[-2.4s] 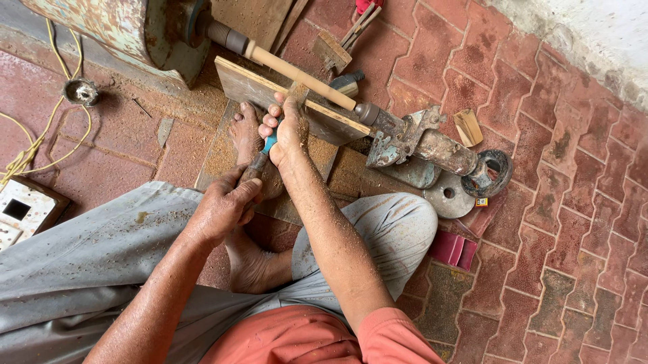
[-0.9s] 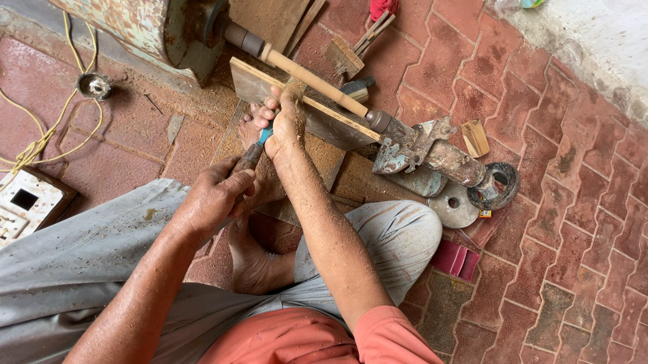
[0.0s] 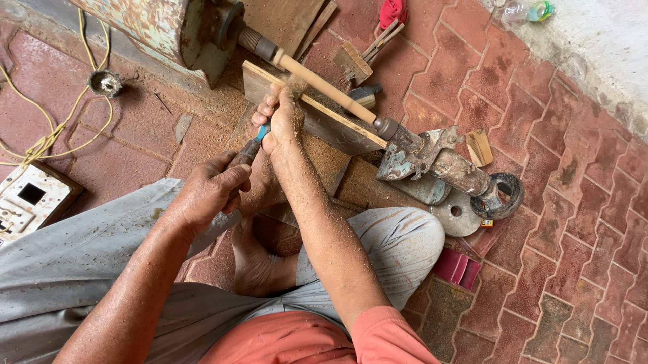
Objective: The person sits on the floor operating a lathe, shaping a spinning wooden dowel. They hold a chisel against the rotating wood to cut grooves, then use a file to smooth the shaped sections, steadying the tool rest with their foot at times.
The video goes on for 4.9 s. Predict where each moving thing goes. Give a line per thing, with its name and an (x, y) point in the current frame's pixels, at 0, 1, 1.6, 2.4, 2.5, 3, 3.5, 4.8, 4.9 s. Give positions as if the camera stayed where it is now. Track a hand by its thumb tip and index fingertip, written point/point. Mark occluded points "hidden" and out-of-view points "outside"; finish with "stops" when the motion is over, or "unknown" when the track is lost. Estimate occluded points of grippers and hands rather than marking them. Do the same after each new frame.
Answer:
wide chisel with blue neck and wooden handle: (258, 139) (230, 121) (231, 128) (373, 199) (395, 209) (451, 223) (460, 216) outside outside
long flat pointed metal file: (349, 206) (349, 206) (349, 206) hidden hidden hidden hidden (397, 277) (389, 282)
left hand: (247, 168)/(253, 169) (211, 151)/(221, 150) (210, 161)/(220, 153) (391, 249)/(384, 238) (419, 261)/(409, 241) (487, 274)/(468, 248) (502, 264)/(480, 239) outside outside
right hand: (289, 84)/(271, 85) (263, 66)/(245, 65) (268, 69)/(250, 72) (399, 136)/(379, 135) (421, 146)/(402, 145) (472, 162)/(451, 161) (477, 158)/(456, 155) (431, 316)/(436, 293) (426, 323)/(424, 299)

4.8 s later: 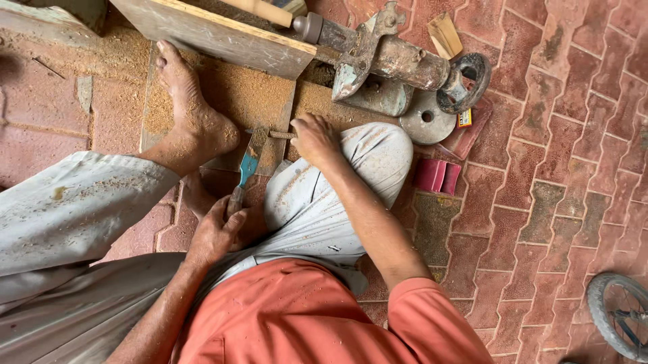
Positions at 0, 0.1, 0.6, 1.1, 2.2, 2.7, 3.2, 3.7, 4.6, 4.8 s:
wide chisel with blue neck and wooden handle: (241, 185) (232, 204) (252, 191) (312, 183) outside stops
long flat pointed metal file: (292, 135) (285, 143) (293, 122) (296, 142) (322, 28) (331, 17) (340, 8) (338, 8) stops
left hand: (243, 213)/(232, 196) (236, 229)/(226, 209) (241, 222)/(227, 197) (284, 179)/(260, 147) (323, 89)/(302, 67) (337, 59)/(326, 45) (359, 36)/(339, 22) (355, 35)/(333, 21) (351, 28)/(333, 15) (351, 37)/(332, 21)
right hand: (296, 143)/(299, 124) (294, 150)/(291, 132) (304, 126)/(297, 111) (292, 134)/(294, 119) outside outside outside outside outside outside

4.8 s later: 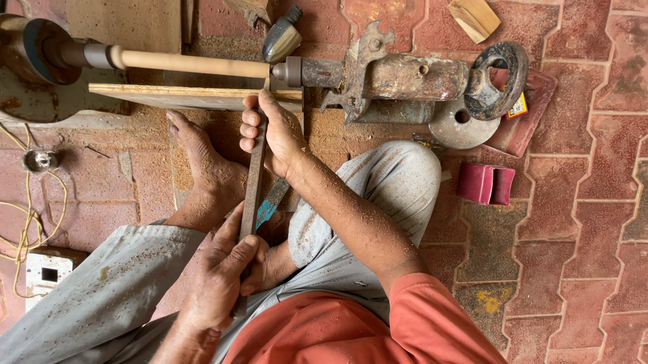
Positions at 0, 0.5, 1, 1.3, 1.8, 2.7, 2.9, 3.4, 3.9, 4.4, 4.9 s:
long flat pointed metal file: (251, 194) (262, 191) (237, 199) (236, 204) (261, 206) (251, 203) (244, 205) (225, 203) (225, 197) (239, 196) (250, 199)
left hand: (253, 238)/(251, 202) (267, 232)/(264, 198) (234, 239)/(238, 200) (234, 243)/(236, 205) (266, 246)/(263, 206) (254, 242)/(252, 201) (245, 246)/(242, 206) (220, 245)/(227, 205) (219, 238)/(228, 197) (235, 238)/(235, 199) (253, 241)/(250, 201)

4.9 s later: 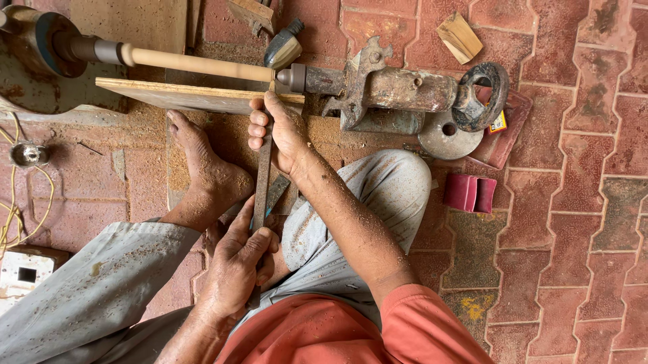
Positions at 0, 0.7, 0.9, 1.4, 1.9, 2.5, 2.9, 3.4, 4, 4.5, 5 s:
long flat pointed metal file: (260, 195) (265, 197) (254, 196) (253, 203) (276, 206) (272, 201) (265, 200) (257, 205) (245, 201) (246, 197) (226, 196)
left hand: (266, 231)/(261, 197) (272, 233)/(266, 198) (257, 232)/(251, 195) (253, 243)/(252, 206) (284, 244)/(273, 207) (280, 237)/(272, 200) (271, 236)/(264, 199) (259, 243)/(250, 206) (245, 240)/(241, 202) (243, 235)/(241, 198) (222, 234)/(227, 194)
right hand: (270, 92)/(255, 107) (273, 94)/(257, 108) (271, 94)/(255, 108) (269, 99)/(253, 114) (274, 99)/(258, 112) (273, 94)/(257, 108) (270, 92)/(254, 106) (266, 93)/(252, 108) (264, 90)/(249, 105) (260, 86)/(247, 101) (255, 85)/(242, 101)

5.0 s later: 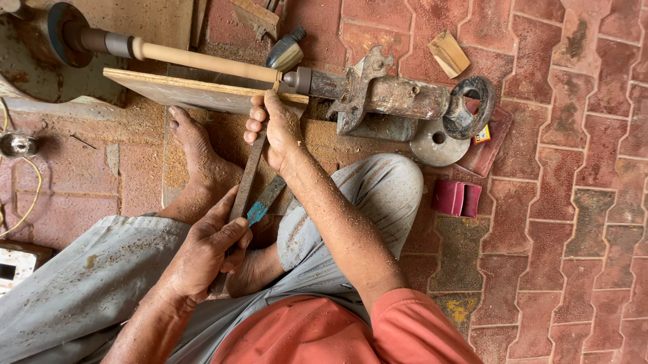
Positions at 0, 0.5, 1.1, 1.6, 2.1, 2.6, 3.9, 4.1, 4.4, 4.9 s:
long flat pointed metal file: (243, 190) (260, 190) (236, 185) (250, 187) (255, 183) (231, 183) (235, 190) (244, 190) (230, 189) (271, 194)
left hand: (245, 221)/(246, 187) (263, 223)/(258, 193) (236, 217)/(240, 183) (246, 223)/(244, 188) (258, 218)/(253, 184) (226, 214)/(228, 180) (232, 226)/(234, 189) (242, 224)/(244, 189) (226, 222)/(222, 190) (277, 230)/(269, 195)

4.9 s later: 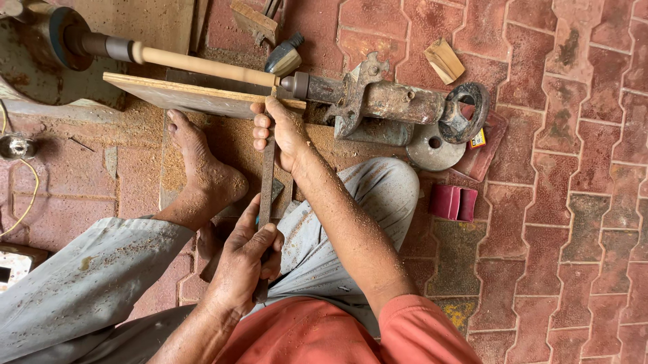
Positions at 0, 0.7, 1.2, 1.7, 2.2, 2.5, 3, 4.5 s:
long flat pointed metal file: (266, 194) (274, 194) (271, 192) (270, 192) (266, 190) (254, 190) (232, 188) (271, 193)
left hand: (271, 228)/(264, 195) (284, 226)/(271, 195) (279, 224)/(269, 190) (279, 222)/(268, 188) (273, 222)/(262, 189) (259, 221)/(252, 189) (228, 220)/(233, 185) (284, 226)/(271, 191)
right hand: (270, 97)/(255, 110) (271, 96)/(256, 109) (270, 94)/(256, 107) (269, 93)/(255, 106) (269, 93)/(254, 106) (268, 91)/(251, 105) (260, 89)/(246, 103) (268, 92)/(253, 108)

